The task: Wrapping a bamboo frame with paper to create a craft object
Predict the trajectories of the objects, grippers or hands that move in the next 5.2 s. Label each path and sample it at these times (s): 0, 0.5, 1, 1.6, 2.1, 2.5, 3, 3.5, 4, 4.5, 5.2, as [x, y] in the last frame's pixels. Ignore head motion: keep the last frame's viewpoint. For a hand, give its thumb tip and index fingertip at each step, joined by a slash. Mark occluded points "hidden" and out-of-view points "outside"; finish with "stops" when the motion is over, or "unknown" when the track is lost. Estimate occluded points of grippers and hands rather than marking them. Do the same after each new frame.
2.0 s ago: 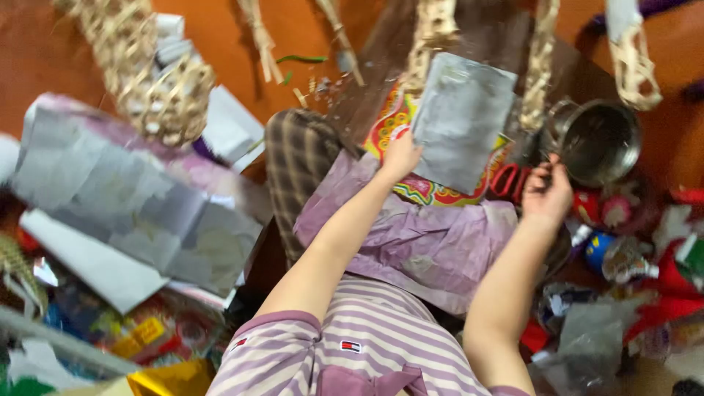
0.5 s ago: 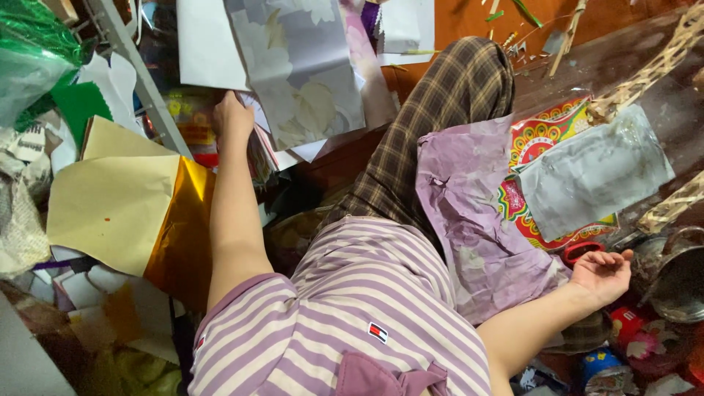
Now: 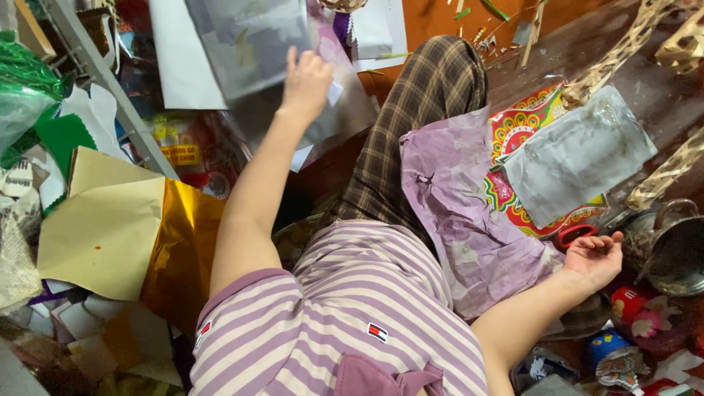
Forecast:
stack of printed white pages: hidden hidden [327, 96] [590, 83] [498, 165] [482, 153] [474, 153] [473, 160] [476, 156] [481, 157] [494, 130]
large grey floral paper: [259, 61] [244, 57] [253, 57] [272, 18] stops
left hand: [326, 76]/[328, 73] [319, 91]/[323, 85] [290, 58]/[295, 53] outside [464, 63]/[460, 52] [434, 68]/[450, 37] [436, 66]/[456, 40] [541, 96]/[553, 85] [542, 91]/[548, 84] [552, 82]/[547, 84] [471, 49]/[445, 46]
right hand: [617, 239]/[622, 233] [615, 230]/[618, 225] [614, 235]/[615, 229] [619, 215]/[621, 211] [540, 145]/[563, 143] [542, 136]/[533, 144] [504, 141]/[521, 132] [507, 139]/[540, 126] [509, 140]/[542, 127] [509, 143]/[541, 127] [456, 154]/[452, 132]

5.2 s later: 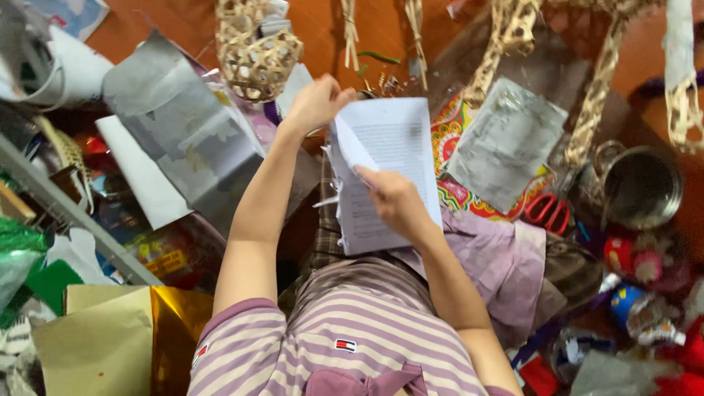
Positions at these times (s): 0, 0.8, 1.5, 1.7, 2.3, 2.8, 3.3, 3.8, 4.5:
stack of printed white pages: [394, 154] [360, 43] [231, 45] [200, 13] [252, 17] stops
single printed white sheet: [354, 148] [445, 162] [616, 237] [637, 260] [627, 267] [611, 286] [546, 205] [475, 124] [492, 130]
four-legged woven bamboo frame: [588, 27] [588, 27] [588, 27] [588, 27] [588, 27] [697, 25] [617, 40] [600, 20] [598, 16]
left hand: [354, 96]/[337, 100] [340, 39]/[342, 23] [188, 82]/[186, 80] [158, 51]/[137, 53] [344, 51]/[347, 34] [551, 45]/[553, 63] [494, 126]/[494, 132] [486, 18]/outside [510, 59]/[525, 45]
right hand: [367, 187]/[355, 171] [468, 215]/[466, 220] [639, 294]/[650, 283] [648, 318]/[659, 303] [642, 320]/[647, 300] [633, 336]/[635, 323] [614, 244]/[614, 240] [530, 139]/[527, 139] [479, 76]/[511, 52]

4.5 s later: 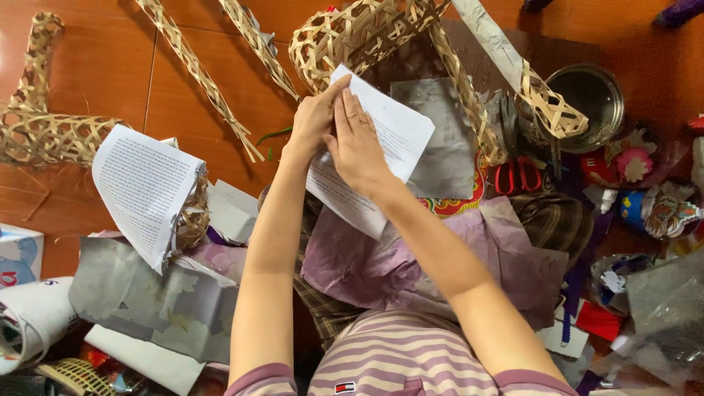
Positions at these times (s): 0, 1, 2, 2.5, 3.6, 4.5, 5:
single printed white sheet: [374, 154] [336, 157] [375, 156] [384, 158] [381, 151] [377, 154] [374, 144]
four-legged woven bamboo frame: [374, 33] [373, 43] [373, 76] [377, 74] [390, 74] [378, 86] [377, 83]
left hand: [345, 96]/[351, 76] [332, 137]/[328, 108] [377, 148]/[369, 141] [392, 148]/[381, 141] [387, 173]/[393, 169] [383, 171]/[386, 162] [384, 168]/[383, 159]
right hand: [326, 131]/[337, 96] [329, 143]/[348, 121] [383, 207]/[388, 210] [400, 218]/[404, 233] [390, 184]/[391, 159] [429, 203]/[411, 184] [388, 215]/[381, 212]

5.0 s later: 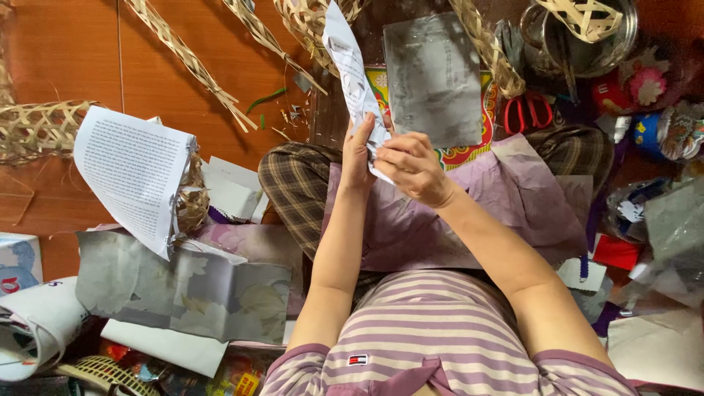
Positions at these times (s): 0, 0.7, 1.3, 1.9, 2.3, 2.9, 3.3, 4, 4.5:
single printed white sheet: [355, 90] [355, 79] [354, 82] [355, 88] [355, 85] [357, 73] outside [396, 140] hidden
four-legged woven bamboo frame: [347, 13] [348, 7] [349, 12] [351, 16] outside outside outside outside outside
small grey paper sheet: [432, 80] [432, 80] [432, 80] [432, 80] [442, 78] [445, 198] [331, 116] [340, 60] [322, 71]
left hand: [371, 117]/[368, 107] [365, 114]/[370, 107] [367, 126]/[361, 113] [378, 122]/[373, 122] [376, 123]/[372, 122] [366, 107]/[374, 108] [333, 71]/[338, 62] [261, 105]/[268, 96] [297, 73]/[301, 67]
right hand: [379, 167]/[371, 166] [379, 148]/[381, 142] [372, 140]/[376, 134] [426, 160]/[417, 133] [417, 142]/[416, 138] [452, 195]/[440, 207] [313, 7]/[317, 29] outside [319, 21]/outside

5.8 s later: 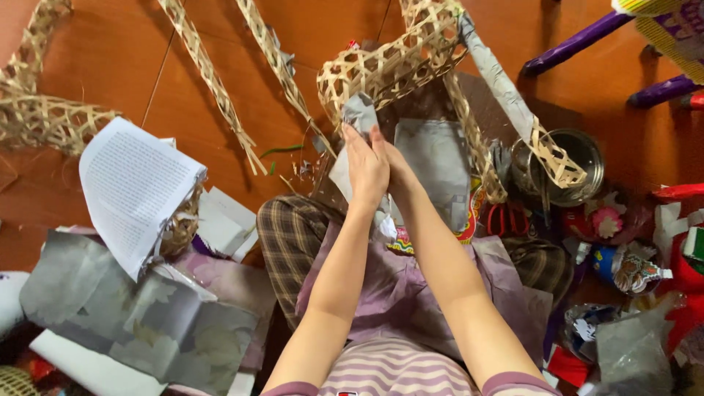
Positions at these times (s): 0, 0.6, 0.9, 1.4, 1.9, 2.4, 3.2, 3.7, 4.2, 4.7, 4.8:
single printed white sheet: [387, 227] hidden hidden hidden [389, 244] [389, 244] [382, 234] [372, 214] [469, 199] [351, 182] [348, 185]
four-legged woven bamboo frame: [401, 61] [379, 90] [395, 91] [397, 87] [389, 75] [402, 78] [394, 85] [398, 68] outside [300, 41] [299, 58]
small grey paper sheet: [357, 148] [364, 157] [367, 155] [369, 149] [375, 159] [375, 165] [364, 155] [357, 146] [460, 82] [358, 135] [357, 134]
left hand: [377, 130]/[346, 126] [382, 147]/[341, 133] [386, 150]/[358, 137] [392, 154]/[370, 143] [393, 155]/[377, 143] [395, 152]/[375, 145] [390, 205]/[387, 194] [348, 174]/[333, 168] [309, 160]/[308, 112] [366, 150]/[340, 119] [343, 129]/[338, 124]
right hand: [392, 131]/[366, 141] [372, 174]/[382, 158] [360, 220]/[387, 173] [350, 197]/[372, 154] [412, 82]/[407, 63] [403, 163]/[405, 163] [356, 162]/[382, 119] [352, 177]/[382, 134] [484, 135]/[479, 52] [408, 197]/[412, 179] [407, 205]/[410, 188]

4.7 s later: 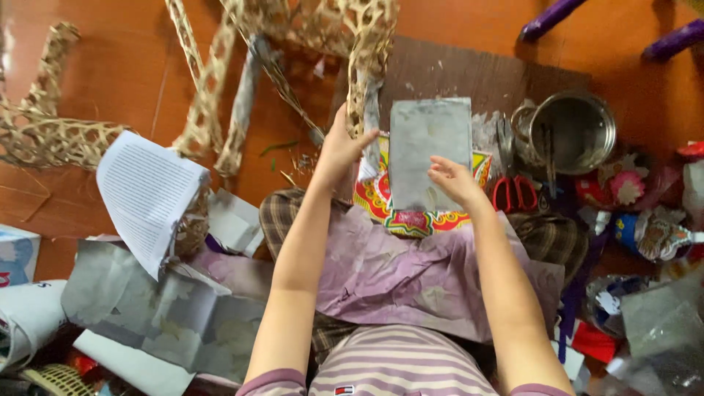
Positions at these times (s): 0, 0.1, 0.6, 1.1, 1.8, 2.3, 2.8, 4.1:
four-legged woven bamboo frame: [303, 27] [304, 46] [312, 83] stops
dark glue brush: [549, 157] [549, 157] [549, 157] [545, 155] [454, 142] [430, 208] [474, 182] [527, 152]
left hand: [381, 132]/[351, 103] [356, 113]/[350, 109] [413, 192]/[390, 179] [405, 188]/[387, 168] [405, 183]/[401, 183] [409, 182]/[408, 183] [409, 185]/[407, 182] [402, 178]/[393, 172]
right hand: [429, 177]/[431, 157] [428, 185]/[430, 167] [450, 170]/[454, 153] [560, 178]/[558, 170] [470, 177]/[464, 155] [453, 259]/[448, 235] [488, 222]/[488, 205] [484, 169]/[482, 150]

